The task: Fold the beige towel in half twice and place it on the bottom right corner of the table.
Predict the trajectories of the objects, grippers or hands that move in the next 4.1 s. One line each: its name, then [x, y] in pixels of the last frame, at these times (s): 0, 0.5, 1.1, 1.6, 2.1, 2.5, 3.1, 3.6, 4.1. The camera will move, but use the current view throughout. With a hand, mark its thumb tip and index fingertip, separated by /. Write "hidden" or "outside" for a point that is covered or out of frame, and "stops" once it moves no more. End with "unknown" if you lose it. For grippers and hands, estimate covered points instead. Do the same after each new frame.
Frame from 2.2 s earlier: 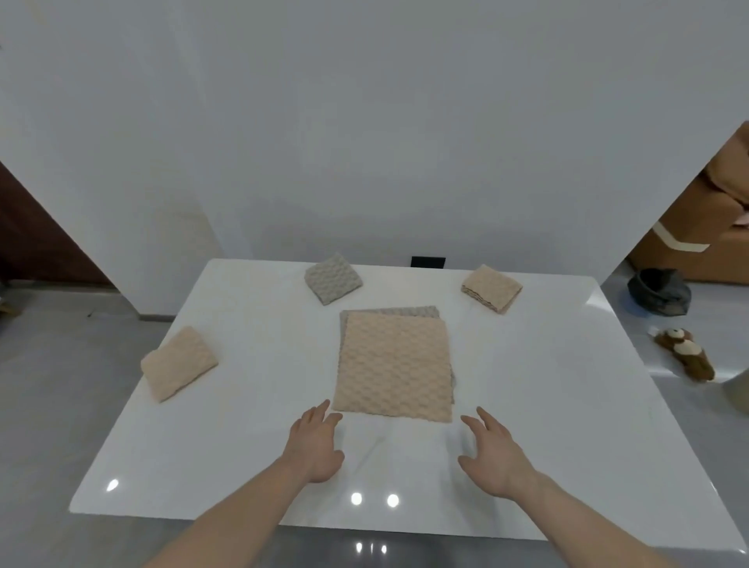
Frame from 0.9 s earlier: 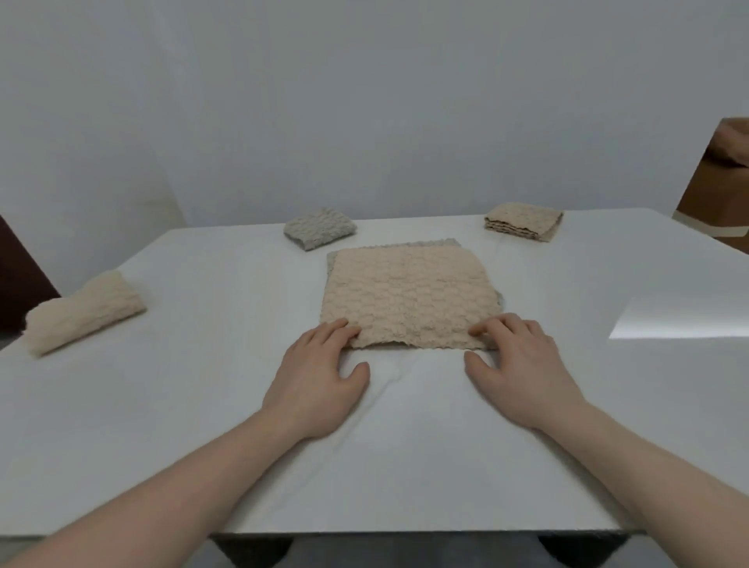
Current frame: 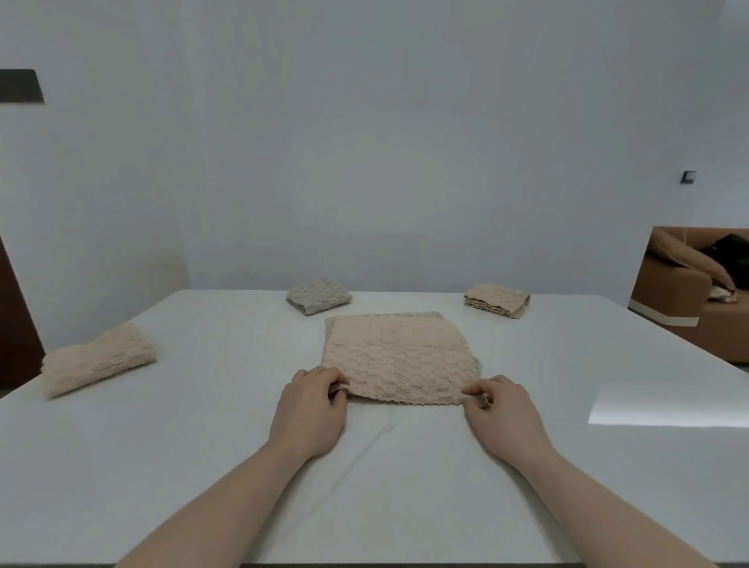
beige textured towel: [400, 357] [402, 355] [406, 375] [414, 374] [412, 421] [406, 417] [405, 435] [405, 442] [401, 448]
left hand: [340, 388]/[348, 385] [333, 377]/[343, 379] [329, 411]/[342, 402] [326, 345]/[337, 339] [300, 305]/[307, 305] [303, 317]/[314, 322] [308, 428]/[312, 432] [308, 479]/[306, 480] [309, 500]/[300, 498]
right hand: [470, 400]/[460, 397] [493, 399]/[478, 391] [492, 410]/[477, 401] [543, 340]/[531, 340] [516, 306]/[504, 316] [508, 331]/[486, 321] [514, 439]/[499, 442] [524, 488]/[504, 491] [518, 507]/[510, 515]

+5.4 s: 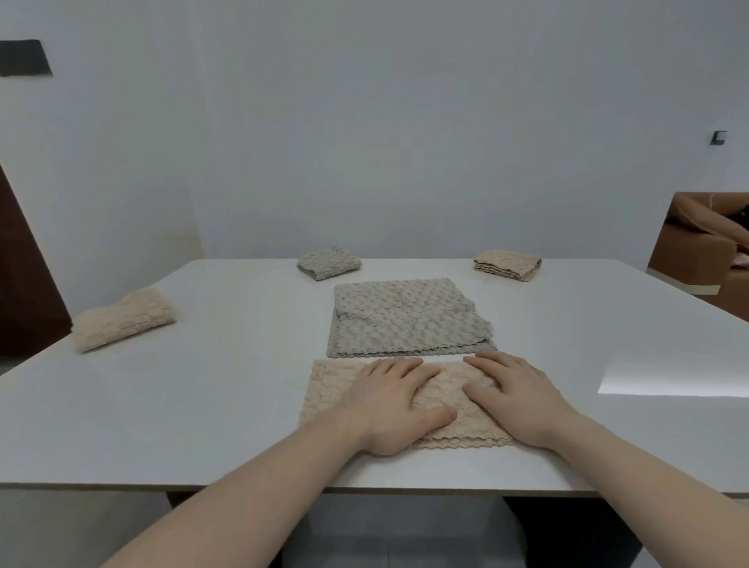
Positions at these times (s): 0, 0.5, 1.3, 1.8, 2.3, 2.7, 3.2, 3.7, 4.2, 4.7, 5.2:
beige textured towel: [435, 396] [426, 402] [413, 402] [410, 397] [374, 404] [376, 396] [363, 392] [370, 396] [371, 400] [361, 397] [358, 393]
left hand: [453, 408]/[438, 363] [404, 403]/[387, 358] [330, 382]/[328, 358] [333, 383]/[329, 352] [330, 384]/[329, 372] [341, 373]/[342, 379] [325, 365]/[320, 377] [345, 390]/[350, 351] [354, 400]/[351, 353] [343, 393]/[342, 351] [326, 387]/[316, 358]
right hand: [468, 380]/[464, 354] [467, 382]/[466, 358] [491, 371]/[502, 371] [464, 333]/[477, 317] [357, 348]/[365, 323] [430, 368]/[430, 355] [405, 376]/[403, 357] [402, 381]/[398, 341] [390, 404]/[387, 361] [372, 411]/[382, 360] [379, 406]/[397, 362]

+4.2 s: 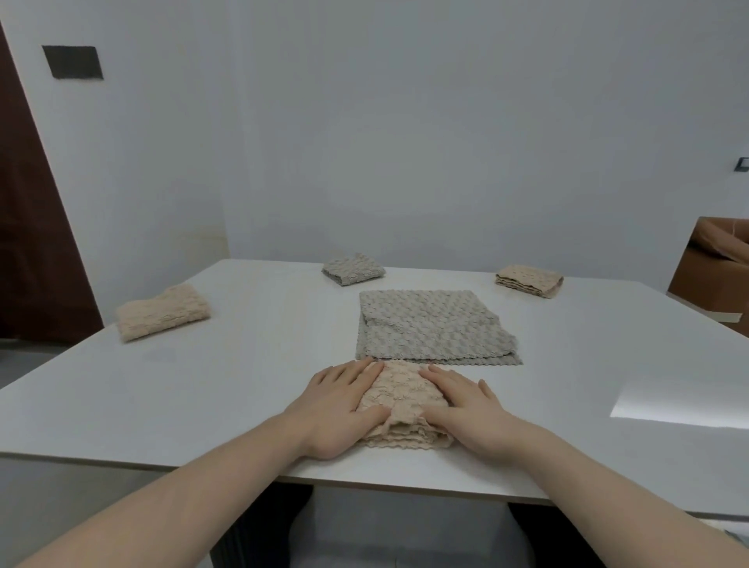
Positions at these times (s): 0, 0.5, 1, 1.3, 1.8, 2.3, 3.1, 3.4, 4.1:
beige textured towel: [401, 403] [392, 399] [389, 395] [394, 395] [395, 396] [400, 394] [422, 316] [471, 274] [671, 248]
left hand: [386, 402]/[382, 357] [376, 394]/[373, 354] [359, 387]/[348, 359] [353, 386]/[350, 370] [362, 387]/[351, 382] [373, 396]/[370, 379] [372, 321]/[369, 310] [417, 281]/[422, 266] [642, 252]/[653, 239]
right hand: [422, 407]/[416, 366] [405, 413]/[412, 365] [412, 409]/[427, 368] [415, 415]/[434, 380] [431, 379]/[436, 386] [419, 404]/[432, 363] [464, 327]/[474, 306] [510, 284]/[519, 269] [703, 254]/[683, 242]

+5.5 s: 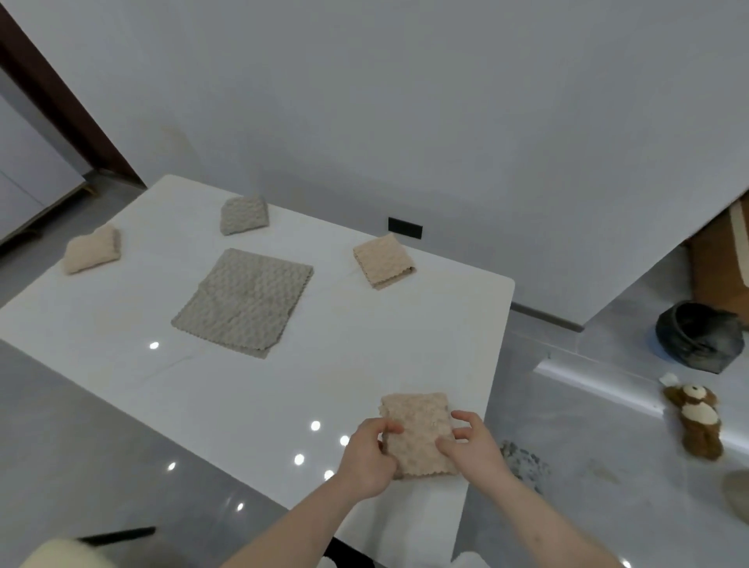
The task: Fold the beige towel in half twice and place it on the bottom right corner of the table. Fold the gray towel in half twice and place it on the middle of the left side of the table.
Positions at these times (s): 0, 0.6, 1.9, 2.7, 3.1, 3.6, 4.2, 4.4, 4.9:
beige textured towel: [419, 433] [450, 404] [458, 400] stops
left hand: [388, 461]/[399, 429] [426, 423]/[429, 392] [453, 450]/[453, 410] [382, 457]/[374, 412] [331, 461]/[328, 419] [255, 426]/[267, 393] [169, 446]/[181, 412] [166, 427]/[176, 396] [150, 350]/[165, 331]
right hand: [439, 442]/[451, 415] [469, 421]/[477, 398] [482, 443]/[476, 403] [460, 456]/[449, 408] [422, 443]/[417, 402] [326, 438]/[333, 402] [272, 453]/[281, 420] [254, 444]/[264, 412] [220, 374]/[239, 355]

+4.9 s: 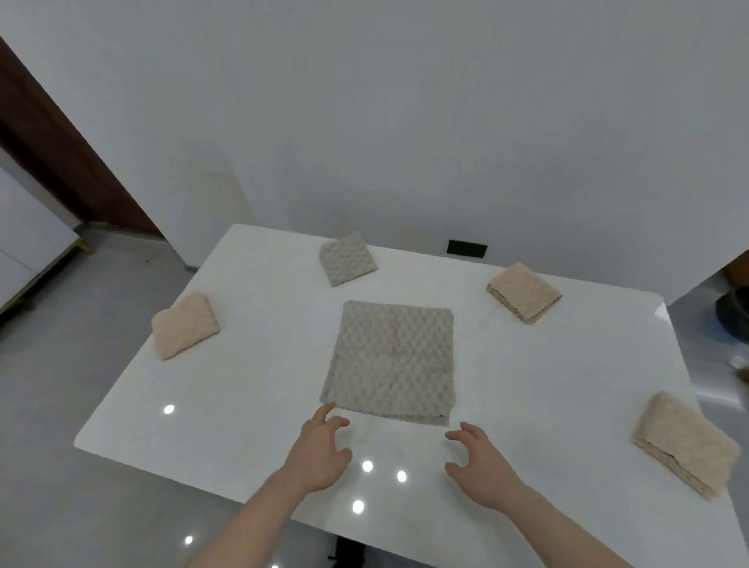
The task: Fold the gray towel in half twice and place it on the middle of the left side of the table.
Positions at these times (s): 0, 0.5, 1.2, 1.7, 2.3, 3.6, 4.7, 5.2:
gray textured towel: [393, 358] [393, 358] [388, 362] [367, 386] [331, 500] [380, 436] [382, 426] [380, 417]
left hand: [349, 447]/[347, 417] [337, 430]/[345, 400] [324, 399]/[339, 395] [312, 344]/[318, 343] [267, 425]/[243, 456] [317, 402]/[310, 411] [312, 389]/[314, 404] [312, 392]/[314, 393]
right hand: [448, 462]/[448, 432] [416, 442]/[417, 419] [420, 427]/[417, 411] [438, 379]/[430, 368] [430, 476]/[420, 475] [415, 426]/[415, 421] [428, 415]/[428, 417] [430, 420]/[428, 418]

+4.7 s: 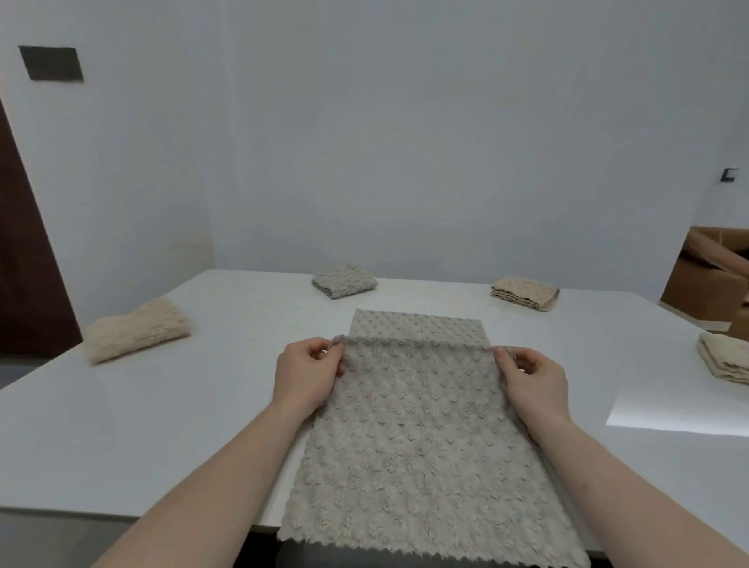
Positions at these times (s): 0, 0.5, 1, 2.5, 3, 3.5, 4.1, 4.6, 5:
gray textured towel: [424, 443] [419, 429] [421, 434] [421, 461] [453, 452] [454, 428] [431, 432] [442, 430] [427, 428]
left hand: [341, 343]/[345, 363] [343, 341]/[346, 342] [343, 377]/[346, 370] [303, 467]/[322, 472] [450, 455]/[439, 405] [471, 445]/[453, 390] [374, 403]/[367, 390] [359, 401]/[351, 398] [344, 394]/[345, 385]
right hand: [498, 347]/[498, 354] [505, 348]/[500, 349] [507, 376]/[504, 375] [551, 517]/[539, 519] [496, 423]/[510, 397] [500, 391]/[502, 394] [520, 402]/[522, 399] [531, 391]/[534, 391] [485, 355]/[489, 347]

